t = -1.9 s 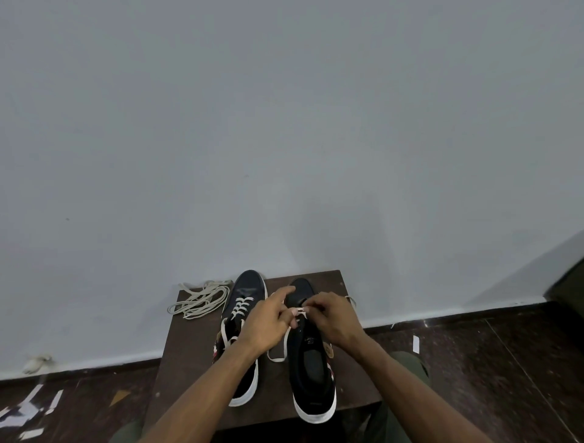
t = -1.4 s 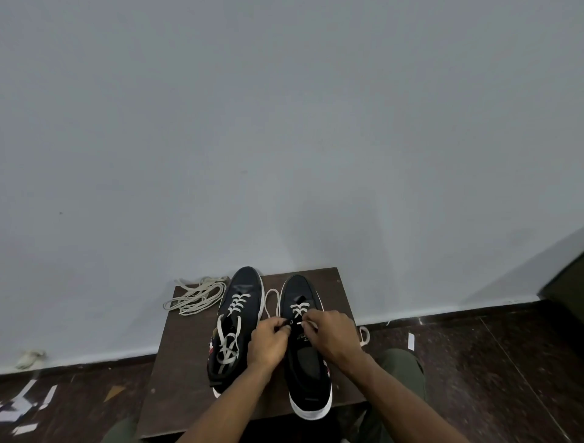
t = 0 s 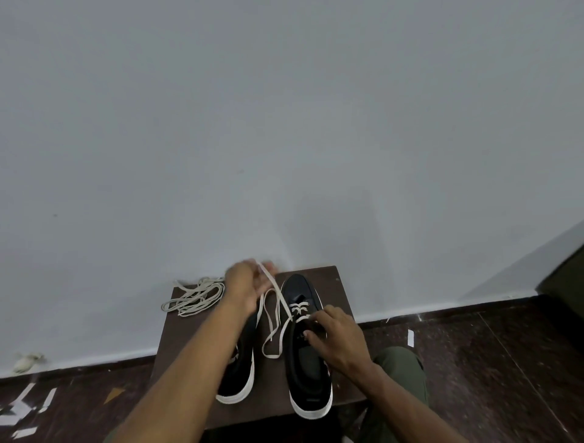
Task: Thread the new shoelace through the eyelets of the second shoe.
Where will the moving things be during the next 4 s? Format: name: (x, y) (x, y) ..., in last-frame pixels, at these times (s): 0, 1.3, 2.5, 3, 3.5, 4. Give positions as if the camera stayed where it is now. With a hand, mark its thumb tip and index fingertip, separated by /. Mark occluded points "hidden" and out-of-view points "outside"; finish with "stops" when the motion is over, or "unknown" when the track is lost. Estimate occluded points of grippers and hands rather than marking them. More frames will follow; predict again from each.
white shoelace: (288, 312) (286, 315) (282, 304) (298, 303) (298, 304) (305, 311)
left hand: (255, 266)/(260, 261) (254, 242)/(258, 247) (299, 260)/(302, 253) (298, 294)/(300, 302) (265, 250)/(263, 253) (304, 306)/(306, 311)
right hand: (305, 331)/(308, 321) (315, 331)/(324, 334) (277, 303)/(280, 291) (327, 261)/(323, 267) (318, 301)/(315, 315) (315, 326)/(309, 320)

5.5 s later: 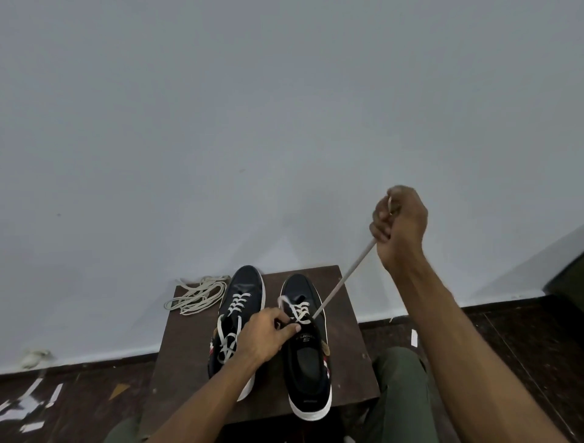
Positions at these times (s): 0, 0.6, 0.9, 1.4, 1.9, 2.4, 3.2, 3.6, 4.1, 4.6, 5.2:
black sneaker with white sole: (306, 347) (304, 347) (305, 347) (304, 345) (306, 347) (306, 349) (296, 350) (296, 356) stops
left hand: (301, 324)/(290, 322) (292, 325)/(290, 338) (296, 323)/(293, 330) (293, 316)/(297, 318) (293, 318)/(297, 318) (289, 320)/(293, 328) (289, 306)/(292, 302) (317, 307)/(327, 295) (307, 287)/(311, 289) (280, 299)/(288, 302) (291, 308)/(294, 275)
right hand: (386, 197)/(387, 200) (327, 292)/(322, 298) (335, 286)/(332, 297) (308, 314)/(305, 315) (312, 318)/(310, 319) (319, 320)/(318, 323) (318, 304)/(315, 307) (308, 275)/(304, 269) (311, 262)/(306, 253) (341, 262)/(339, 256) (304, 316)/(295, 300)

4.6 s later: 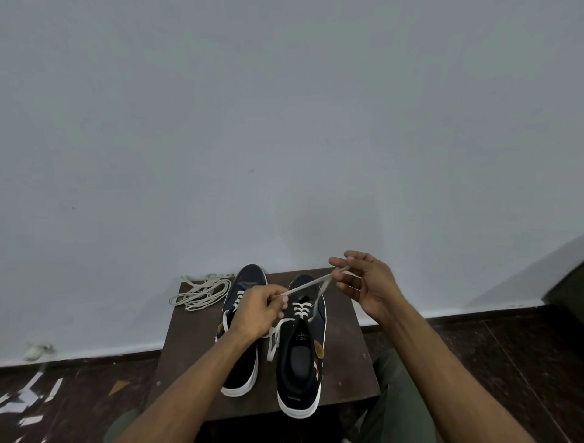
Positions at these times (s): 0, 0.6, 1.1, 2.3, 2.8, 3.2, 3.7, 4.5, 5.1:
white shoelace: (308, 302) (302, 312) (301, 312) (301, 310) (291, 317) (289, 322) (295, 316) (297, 315) (284, 306)
left hand: (284, 296)/(293, 298) (295, 304)/(299, 273) (299, 324)/(291, 316) (288, 319)/(289, 329) (207, 231)/(198, 220) (252, 264)/(258, 261) (269, 302)/(274, 308) (283, 309)/(287, 312) (299, 253)/(304, 248)
right hand: (345, 260)/(343, 255) (308, 312)/(299, 297) (308, 306)/(303, 302) (296, 320)/(299, 328) (310, 330)/(325, 337) (310, 331)/(320, 334) (309, 333)/(318, 334) (309, 333)/(318, 334) (288, 285)/(285, 296)

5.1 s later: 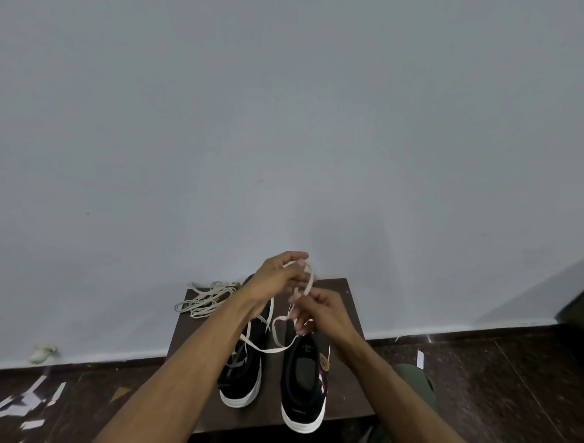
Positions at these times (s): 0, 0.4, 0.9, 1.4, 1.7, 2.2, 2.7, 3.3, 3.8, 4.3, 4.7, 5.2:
white shoelace: (290, 316) (307, 318) (306, 322) (308, 324) (315, 324) (316, 323) (315, 322) (310, 324) (316, 326) (307, 327) stops
left hand: (306, 264)/(311, 259) (286, 301)/(286, 306) (263, 250)/(260, 255) (291, 311)/(300, 308) (309, 336)/(313, 338) (310, 333)/(314, 335) (314, 334)/(312, 329) (303, 333)/(298, 338) (299, 333)/(296, 340) (300, 334)/(296, 344) (293, 338)/(294, 350) (286, 338)/(291, 334)
right hand: (294, 295)/(291, 307) (361, 272)/(350, 280) (342, 307)/(333, 319) (317, 346)/(311, 345) (318, 348)/(315, 343) (320, 349)/(318, 346) (331, 323)/(326, 333) (319, 352)/(323, 349) (383, 238)/(383, 246) (319, 340)/(317, 340) (323, 332)/(324, 342) (327, 334)/(327, 334)

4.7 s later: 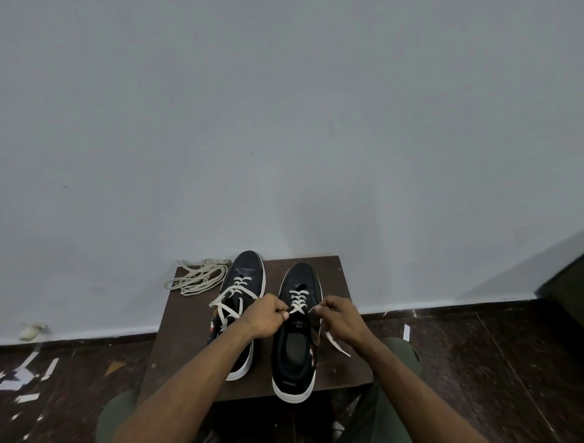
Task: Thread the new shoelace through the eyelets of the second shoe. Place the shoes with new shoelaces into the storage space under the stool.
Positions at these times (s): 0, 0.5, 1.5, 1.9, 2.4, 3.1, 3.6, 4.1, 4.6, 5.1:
black sneaker with white sole: (297, 332) (295, 335) (295, 335) (295, 335) (294, 335) (295, 336) (295, 335) (296, 336) (286, 312) (287, 311)
white shoelace: (298, 303) (297, 302) (290, 277) (296, 307) (292, 310) (297, 313) (294, 310) (294, 298) stops
left hand: (284, 314)/(286, 325) (278, 314)/(283, 310) (283, 228)/(300, 228) (294, 324)/(295, 320) (282, 324)/(278, 315) (295, 332)/(295, 332) (275, 332)/(275, 327) (266, 329)/(268, 325) (254, 350)/(251, 350) (252, 345)/(250, 348)
right hand: (315, 308)/(316, 318) (319, 310)/(319, 310) (291, 276)/(290, 285) (297, 348)/(295, 347) (297, 344)/(291, 340) (306, 336)/(307, 338) (296, 360)/(301, 362) (281, 388)/(299, 371) (269, 366)/(279, 357) (264, 349)/(270, 344)

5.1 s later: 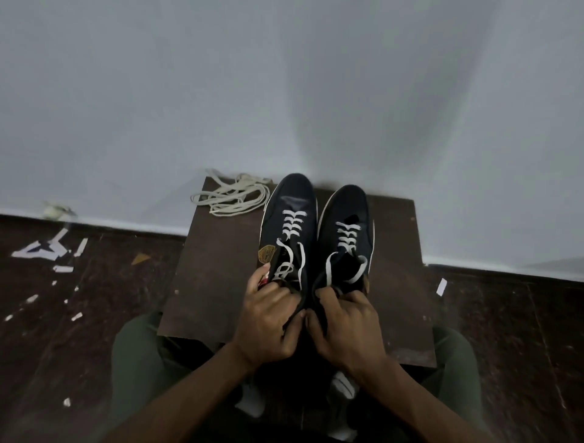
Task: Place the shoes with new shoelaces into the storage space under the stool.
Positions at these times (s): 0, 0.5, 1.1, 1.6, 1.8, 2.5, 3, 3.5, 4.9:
black sneaker with white sole: (344, 266) (341, 245) (338, 238) (343, 248) (389, 267) outside outside outside (336, 355)
black sneaker with white sole: (287, 255) (285, 252) (285, 247) (285, 244) (320, 262) (492, 424) outside outside (295, 353)
white shoelace: (347, 246) (347, 246) (347, 246) (347, 246) (347, 246) (556, 429) outside outside hidden
brown wooden cabinet door: hidden hidden hidden hidden hidden (329, 360) (289, 385) (270, 437) (265, 442)
left hand: (298, 303)/(293, 303) (298, 306)/(296, 301) (296, 321)/(295, 307) (279, 321)/(289, 303) (326, 341)/(335, 318) (416, 372)/(435, 341) outside/(417, 440) outside outside
right hand: (311, 309)/(319, 304) (310, 306)/(319, 302) (309, 299)/(322, 304) (308, 280)/(323, 288) (360, 292)/(374, 308) outside outside outside (316, 358)/(326, 356)

